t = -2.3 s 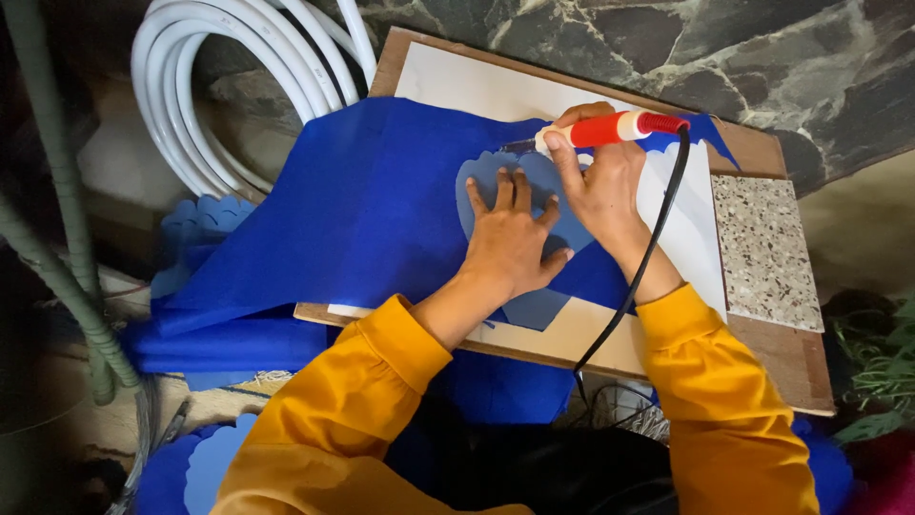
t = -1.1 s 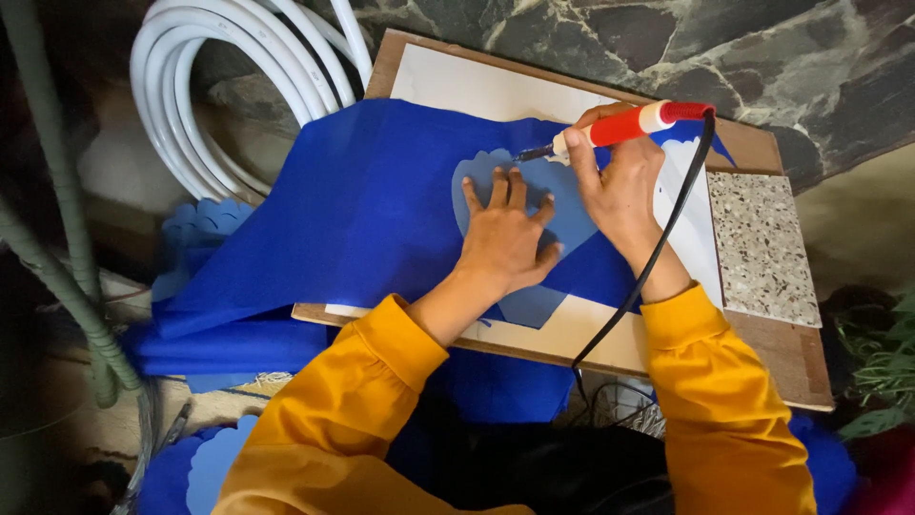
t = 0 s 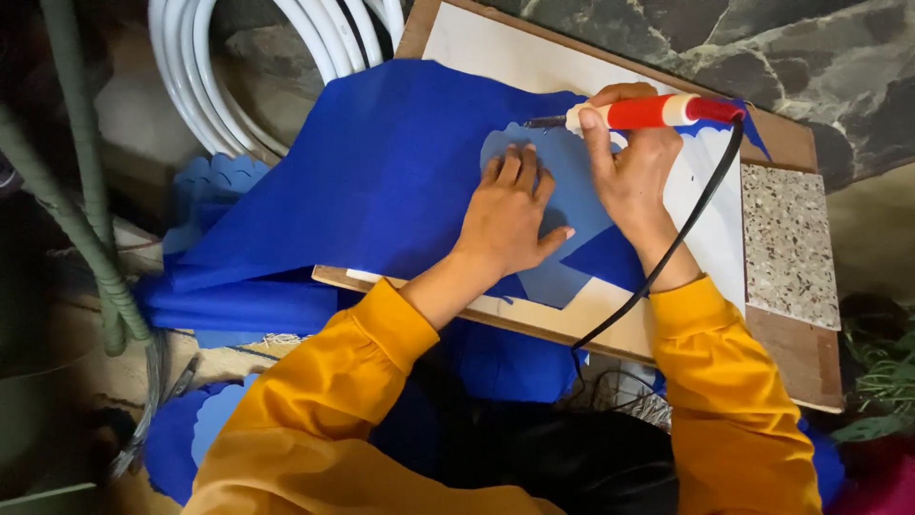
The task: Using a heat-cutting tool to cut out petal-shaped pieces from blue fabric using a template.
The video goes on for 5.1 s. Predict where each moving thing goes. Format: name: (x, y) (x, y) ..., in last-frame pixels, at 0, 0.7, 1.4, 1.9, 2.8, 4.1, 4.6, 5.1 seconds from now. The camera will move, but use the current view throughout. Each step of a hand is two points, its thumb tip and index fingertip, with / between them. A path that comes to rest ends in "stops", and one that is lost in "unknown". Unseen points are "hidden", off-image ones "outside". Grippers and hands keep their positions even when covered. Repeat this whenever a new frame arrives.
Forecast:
left hand: (570, 230)/(545, 167) (568, 231)/(543, 169) (568, 231)/(544, 173) (566, 232)/(546, 180) (561, 235)/(541, 186) (560, 234)/(539, 194) (560, 234)/(540, 207) (559, 228)/(541, 233)
right hand: (588, 109)/(595, 103) (576, 110)/(584, 104) (574, 114)/(585, 108) (578, 107)/(594, 100) (579, 108)/(593, 104) (574, 110)/(584, 107) (571, 114)/(580, 109) (571, 121)/(580, 117)

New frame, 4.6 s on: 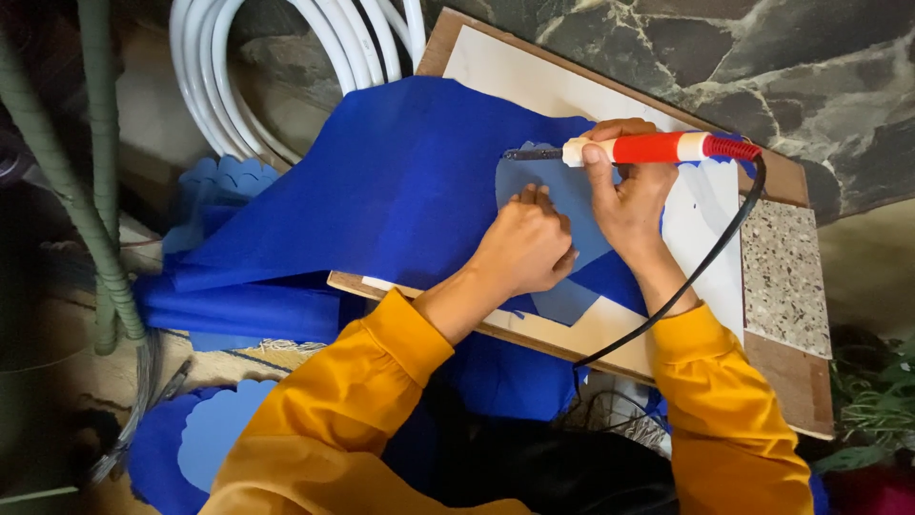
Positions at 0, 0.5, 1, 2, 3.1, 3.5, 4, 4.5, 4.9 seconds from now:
red and white heat-cutting tool: (636, 149) (640, 152) (641, 153) (641, 152) (898, 276) (801, 387) (611, 304) (565, 277) (559, 267)
left hand: (569, 253)/(551, 225) (570, 247)/(551, 251) (564, 242)/(548, 263) (561, 241)/(549, 267) (539, 233)/(557, 232) (541, 238)/(559, 193) (545, 197)/(556, 178) (544, 168)/(549, 175) (544, 164)/(554, 170)
right hand: (593, 139)/(601, 134) (594, 144)/(600, 142) (596, 145)/(601, 145) (596, 140)/(601, 140) (867, 246)/(853, 240) (762, 357)/(759, 351) (575, 277)/(589, 273) (533, 253)/(550, 244) (525, 238)/(541, 238)

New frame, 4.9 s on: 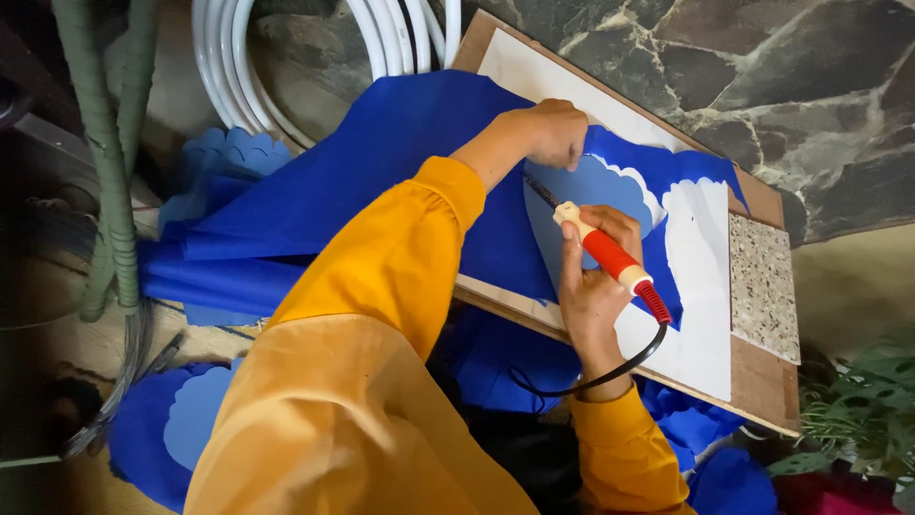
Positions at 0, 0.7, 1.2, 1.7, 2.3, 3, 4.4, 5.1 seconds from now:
red and white heat-cutting tool: (598, 246) (604, 255) (620, 264) (627, 271) (647, 292) (659, 308) (664, 318) (646, 304)
left hand: (566, 160)/(574, 167) (560, 160)/(570, 170) (556, 187)/(566, 175) (557, 194)/(568, 176) (558, 199)/(567, 178) (562, 221)/(566, 183) (563, 234)/(573, 200) (561, 233)/(574, 201)
right hand: (567, 218)/(583, 219) (573, 226)/(589, 228) (588, 235)/(604, 236) (596, 242)/(609, 244) (611, 261)/(624, 261) (620, 277)/(634, 278) (626, 289)/(641, 288) (613, 277)/(627, 278)

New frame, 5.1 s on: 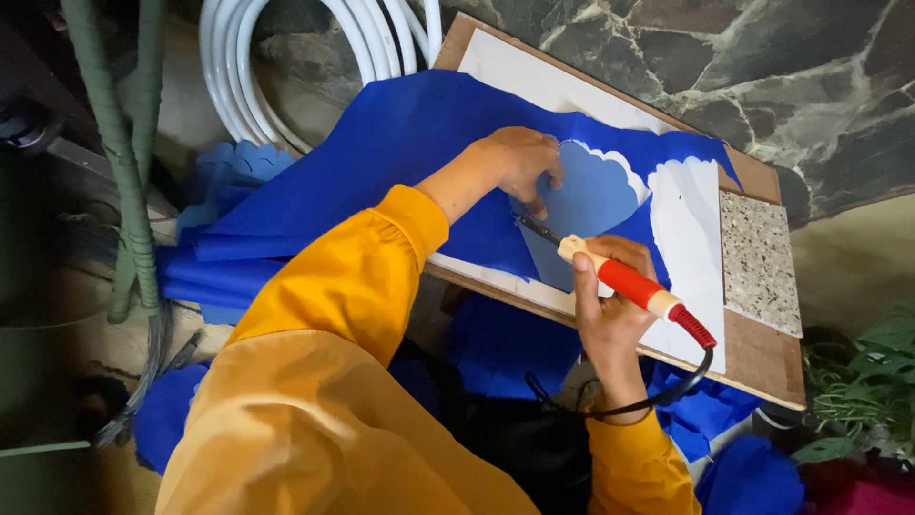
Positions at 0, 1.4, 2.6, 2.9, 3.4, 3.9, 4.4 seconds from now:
red and white heat-cutting tool: (613, 275) (632, 294) (659, 327) (665, 337) (672, 355) (703, 290) (595, 234)
left hand: (542, 219)/(555, 188) (543, 225)/(556, 190) (546, 245)/(560, 190) (545, 248)/(564, 184) (543, 248)/(562, 183) (541, 239)/(552, 216) (534, 243)/(520, 190)
right hand: (580, 251)/(594, 251) (593, 270)/(609, 273) (620, 300)/(632, 297) (626, 310)/(635, 306) (635, 326)/(642, 321) (718, 266)/(684, 251) (565, 239)/(582, 220)

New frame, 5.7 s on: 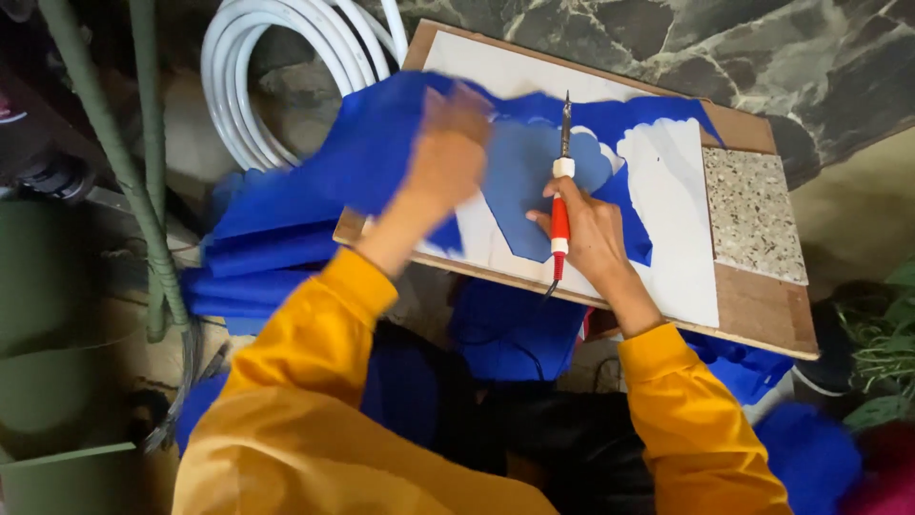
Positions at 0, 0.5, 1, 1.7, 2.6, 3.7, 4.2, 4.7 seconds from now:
red and white heat-cutting tool: (560, 203) (598, 201) (667, 294) (656, 213) (660, 118) hidden hidden hidden
light blue petal template: (538, 180) (535, 178) (564, 208) (566, 233) (560, 221) (563, 229) (593, 259) (566, 215)
large royal blue fabric sheet: (383, 154) (401, 163) (413, 171) (415, 177) (410, 188) stops
left hand: (473, 154)/(485, 122) (538, 216)/(548, 193) (545, 246)/(567, 222) (575, 285)/(576, 238) (559, 258)/(560, 226) (569, 285)/(570, 254) (547, 287)/(569, 242) (561, 278)/(569, 232)
right hand: (532, 212)/(550, 192) (584, 193)/(589, 183) (631, 290)/(652, 283) (630, 228)/(637, 203) (636, 112)/(633, 90) (719, 259)/(696, 258) unknown

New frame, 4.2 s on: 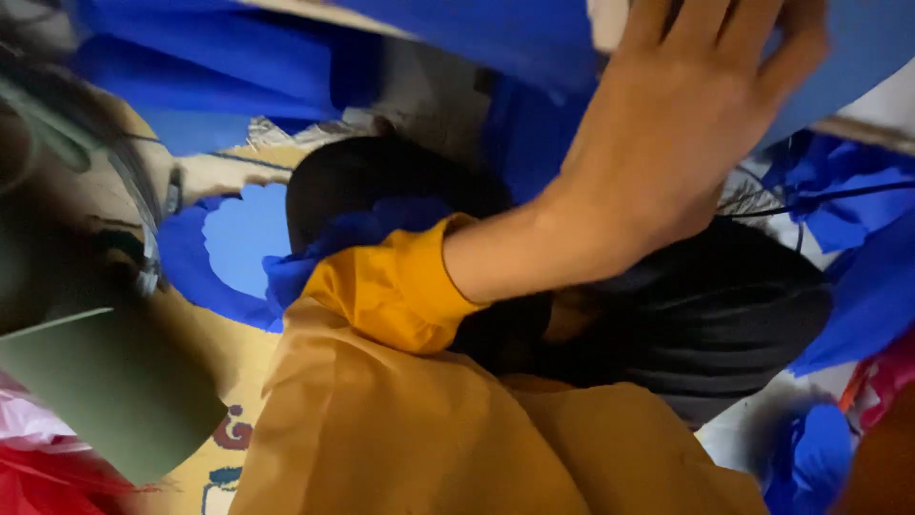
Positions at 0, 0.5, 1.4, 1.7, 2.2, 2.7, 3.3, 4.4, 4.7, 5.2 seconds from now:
light blue petal template: (829, 50) outside outside stops
left hand: (682, 117)/(799, 9) (741, 114)/outside (726, 129)/(773, 19) (721, 131)/(770, 18) (720, 139)/(772, 18) (722, 141)/(771, 25) (719, 146)/(776, 25) stops

